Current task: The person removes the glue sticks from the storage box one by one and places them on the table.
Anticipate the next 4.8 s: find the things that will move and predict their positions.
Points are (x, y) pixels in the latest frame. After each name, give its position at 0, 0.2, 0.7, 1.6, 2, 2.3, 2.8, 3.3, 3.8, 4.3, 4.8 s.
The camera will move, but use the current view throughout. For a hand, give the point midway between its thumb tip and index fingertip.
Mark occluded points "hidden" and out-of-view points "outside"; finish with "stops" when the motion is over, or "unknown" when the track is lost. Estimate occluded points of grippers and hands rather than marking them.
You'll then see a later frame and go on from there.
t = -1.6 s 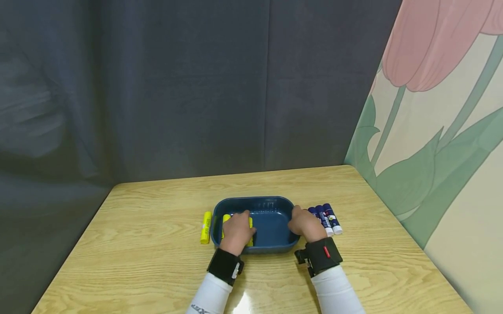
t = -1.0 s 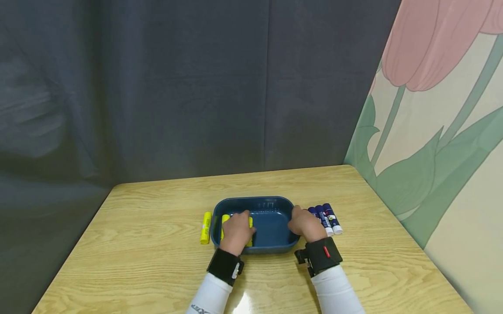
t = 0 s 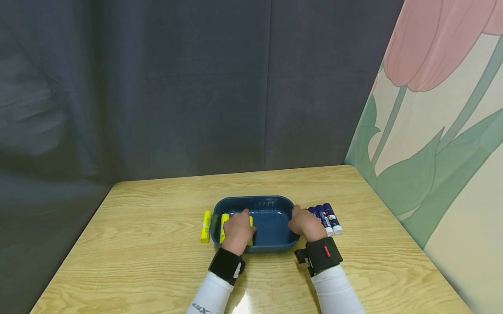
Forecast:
yellow glue stick: (250, 231) (250, 231) (250, 231) (251, 231) (250, 231) (251, 231) (252, 229) (253, 225) (247, 219) (227, 209) (200, 205)
left hand: (257, 220) (258, 220) (258, 221) (258, 221) (259, 221) (259, 222) (260, 221) (261, 216) (255, 207) (235, 199) (207, 195)

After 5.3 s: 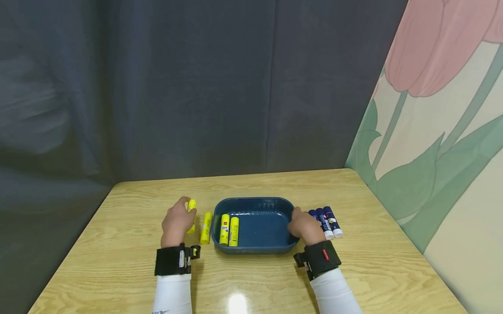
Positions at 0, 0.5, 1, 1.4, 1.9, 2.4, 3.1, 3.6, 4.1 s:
yellow glue stick: (192, 216) (192, 224) (195, 225) stops
left hand: (198, 204) (199, 212) (201, 214) (200, 213) (199, 214) (199, 214) (210, 219) stops

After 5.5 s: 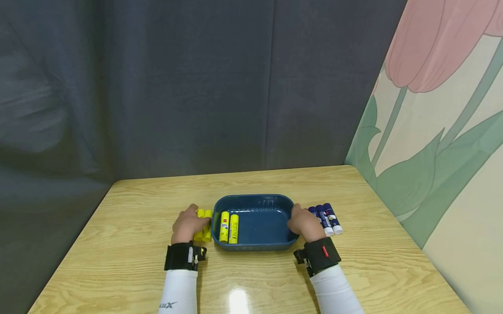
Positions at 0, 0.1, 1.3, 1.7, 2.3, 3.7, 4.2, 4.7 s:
yellow glue stick: (233, 229) (233, 229) (233, 229) (233, 229) hidden (248, 225) stops
left hand: (208, 214) (208, 213) (209, 208) (215, 203) (252, 219) stops

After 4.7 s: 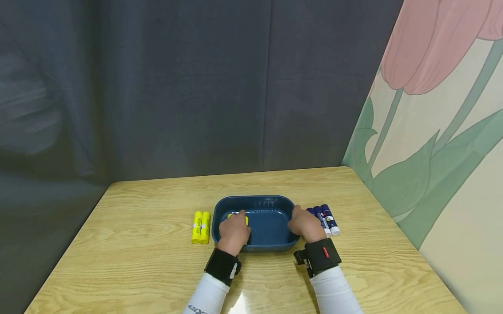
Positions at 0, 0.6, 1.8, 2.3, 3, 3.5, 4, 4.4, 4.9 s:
yellow glue stick: (246, 229) (246, 229) (245, 229) (246, 228) (238, 221) (216, 214) (196, 211) (186, 219) (185, 225)
left hand: (253, 220) (253, 220) (253, 221) (253, 220) (247, 210) (224, 203) (203, 201) (193, 207) (191, 214)

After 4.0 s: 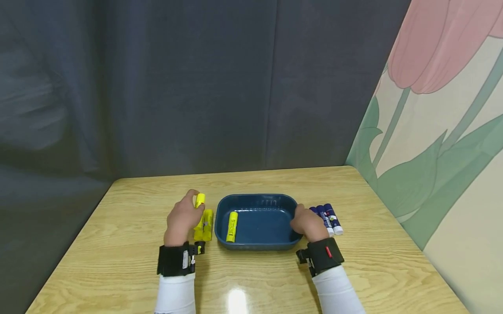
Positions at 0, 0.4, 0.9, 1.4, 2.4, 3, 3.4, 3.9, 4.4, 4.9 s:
yellow glue stick: (199, 208) (189, 216) (188, 222) stops
left hand: (206, 199) (196, 204) (194, 211) (196, 211) (191, 210) (191, 208) (197, 202) (211, 198) (238, 203) (242, 221)

